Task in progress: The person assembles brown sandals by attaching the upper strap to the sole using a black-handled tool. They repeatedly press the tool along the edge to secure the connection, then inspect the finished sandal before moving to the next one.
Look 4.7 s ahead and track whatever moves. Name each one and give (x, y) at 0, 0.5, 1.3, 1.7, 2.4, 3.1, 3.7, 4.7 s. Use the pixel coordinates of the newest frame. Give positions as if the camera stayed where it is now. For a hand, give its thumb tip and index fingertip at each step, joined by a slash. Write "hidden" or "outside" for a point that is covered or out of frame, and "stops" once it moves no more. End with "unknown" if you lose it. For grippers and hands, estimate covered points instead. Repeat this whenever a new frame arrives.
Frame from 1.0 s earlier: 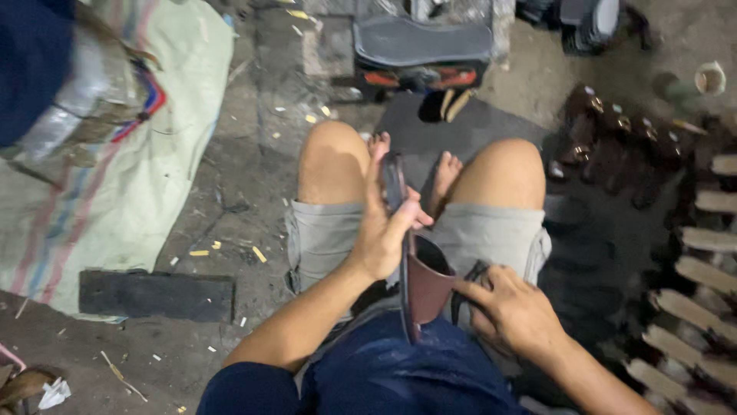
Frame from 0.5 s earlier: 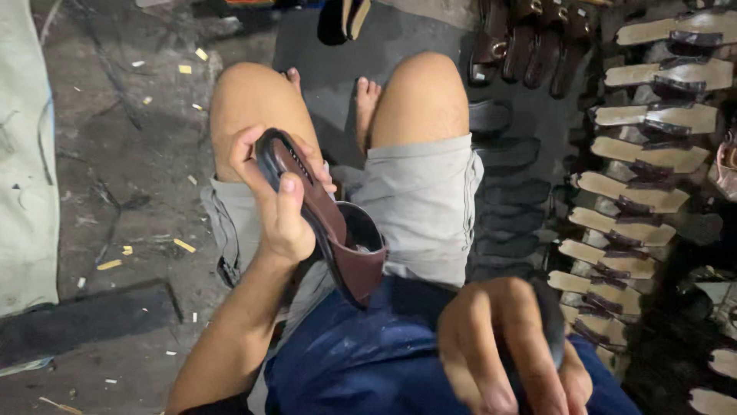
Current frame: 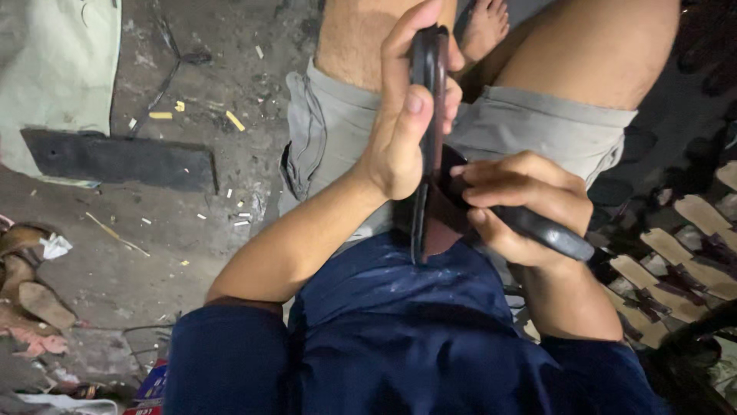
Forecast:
brown sandal with gold buckle: (435, 150) (442, 139) (445, 147) (450, 158) (527, 170) (550, 113) (563, 91) (562, 78)
black-handled tool: (530, 225) (506, 220) (518, 193) (544, 98) (637, 273) (630, 302) hidden (636, 252)
left hand: (419, 100)/(421, 16) (428, 88)/(433, 21) (406, 83)/(418, 35) (416, 79)/(424, 28) (512, 43)/(522, 129) (598, 231)/(593, 222) (650, 243)/(691, 210) (639, 228)/(666, 204)
right hand: (475, 207)/(480, 196) (452, 184)/(456, 176) (457, 179)/(461, 165) (471, 83)/(471, 65) (556, 233)/(566, 220) (584, 275)/(587, 258) (673, 257)/(693, 245) (645, 244)/(663, 236)

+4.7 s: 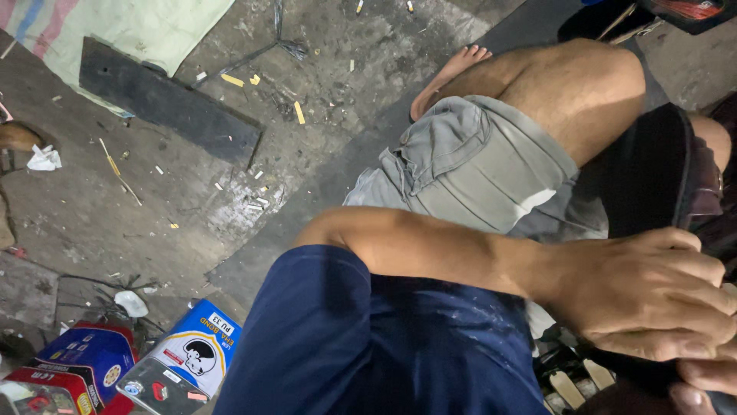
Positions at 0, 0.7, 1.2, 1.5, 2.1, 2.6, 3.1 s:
brown sandal with gold buckle: (662, 202) (628, 157) (603, 145) (612, 149) (600, 214) (570, 218) (556, 214)
black-handled tool: (651, 375) (595, 343) (604, 304) (629, 292) (669, 309) (589, 318) (601, 325)
left hand: (692, 353)/(716, 342) (568, 218)/(573, 228) (558, 177)/(582, 192) (566, 196)/(580, 178) (580, 227)/(587, 133) (583, 197)/(574, 127) (580, 188)/(575, 121)
right hand: (661, 371)/(682, 369) (561, 302)/(566, 296) (569, 262)/(579, 257) (593, 247)/(609, 238) (605, 290)/(611, 278) (547, 290)/(555, 279) (556, 293)/(568, 284)

